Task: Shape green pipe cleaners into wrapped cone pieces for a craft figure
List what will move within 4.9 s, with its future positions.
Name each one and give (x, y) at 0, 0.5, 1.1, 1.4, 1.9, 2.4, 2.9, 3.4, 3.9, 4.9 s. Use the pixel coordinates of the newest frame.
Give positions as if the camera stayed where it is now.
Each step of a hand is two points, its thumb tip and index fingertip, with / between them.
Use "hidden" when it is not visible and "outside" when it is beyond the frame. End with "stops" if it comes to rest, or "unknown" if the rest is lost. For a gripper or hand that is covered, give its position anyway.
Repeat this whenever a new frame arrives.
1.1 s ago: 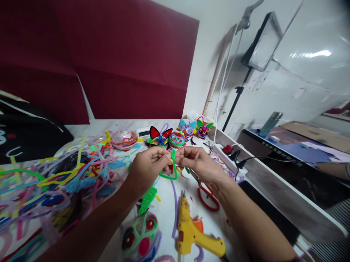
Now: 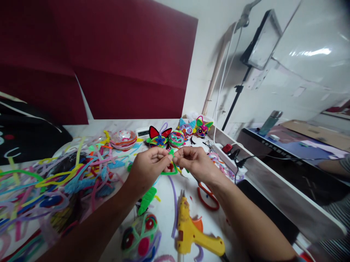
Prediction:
right hand: (168, 162)/(175, 163) (175, 161)/(176, 161) (176, 162)/(175, 165) (175, 161)/(170, 166) (173, 156)/(177, 158) (171, 158)/(175, 157) (171, 158)/(177, 156) (172, 160)/(177, 156) (174, 157)/(175, 161) (170, 160)/(175, 163)

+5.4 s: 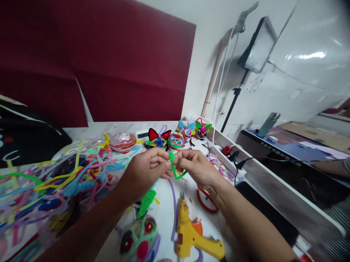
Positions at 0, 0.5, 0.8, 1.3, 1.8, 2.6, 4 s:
left hand: (172, 164)/(169, 160) (174, 165)/(169, 160) (177, 166)/(168, 160) (174, 163)/(170, 160) (177, 163)/(174, 156) (170, 160)/(171, 156) (170, 157)/(170, 159)
right hand: (174, 164)/(175, 166) (175, 164)/(175, 164) (173, 166)/(175, 167) (174, 163)/(176, 162) (175, 161)/(175, 158) (172, 161)/(175, 159) (174, 162)/(173, 164)

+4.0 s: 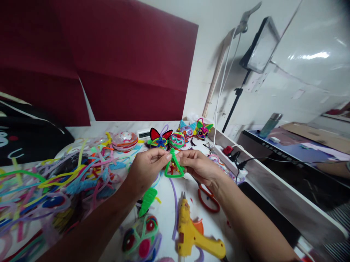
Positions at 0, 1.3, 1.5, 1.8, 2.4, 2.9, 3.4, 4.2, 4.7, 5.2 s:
left hand: (172, 156)/(172, 159) (172, 159)/(171, 165) (172, 158)/(170, 167) (175, 157)/(171, 165) (174, 161)/(167, 168) (175, 162)/(169, 169) (174, 164)/(174, 168) (172, 162)/(168, 172) (173, 161)/(168, 170) (172, 163)/(169, 169)
right hand: (176, 161)/(175, 163) (175, 164)/(177, 165) (174, 164)/(178, 166) (175, 164)/(177, 164) (177, 162)/(178, 166) (181, 165)/(178, 167) (180, 166)/(183, 170) (178, 164)/(180, 167) stops

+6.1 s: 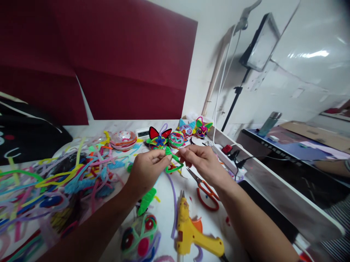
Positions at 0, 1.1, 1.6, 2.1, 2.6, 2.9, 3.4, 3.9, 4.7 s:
left hand: (172, 157)/(170, 164) (175, 160)/(177, 163) (172, 156)/(175, 160) (173, 157)/(169, 154) (175, 158)/(172, 157) (173, 157)/(170, 155) (175, 159)/(169, 159) (176, 160)/(170, 157) (174, 158)/(173, 155)
right hand: (180, 150)/(182, 164) (173, 155)/(179, 158) (174, 155)/(178, 158) (174, 159)/(176, 160) (173, 158)/(178, 162) (174, 157)/(179, 162) (175, 162)/(178, 165) (176, 165)/(177, 167) (173, 157)/(179, 161)

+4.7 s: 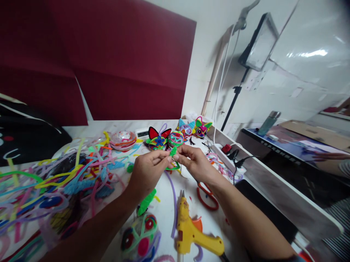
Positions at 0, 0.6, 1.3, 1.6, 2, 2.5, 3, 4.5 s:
green pipe cleaner wrapped cone: (173, 156) (171, 155) (171, 155) (171, 156) (170, 160) (173, 157) (183, 145) (90, 80)
left hand: (173, 158)/(172, 155) (172, 154)/(171, 153) (172, 154)/(171, 158) (170, 154)/(170, 158) (172, 152)/(170, 154) (177, 144)/(173, 148) (163, 120)/(164, 126) (84, 75)/(107, 90)
right hand: (172, 157)/(178, 161) (171, 157)/(173, 159) (170, 157)/(175, 160) (171, 159)/(175, 161) (172, 164)/(175, 164) (180, 162)/(179, 162) (188, 151)/(189, 151) (166, 177)/(169, 176)

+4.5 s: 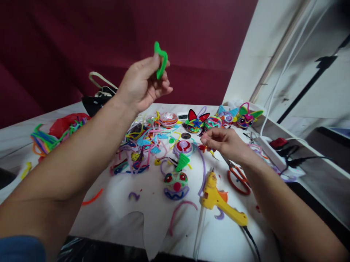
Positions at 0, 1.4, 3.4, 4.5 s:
green pipe cleaner wrapped cone: (161, 60) (168, 18) hidden (150, 54)
left hand: (158, 56)/(169, 66) (161, 18)/(181, 44) unknown
right hand: (200, 141)/(203, 143) (135, 177)/(128, 174) (207, 138)/(209, 113) (259, 110)/(257, 92)

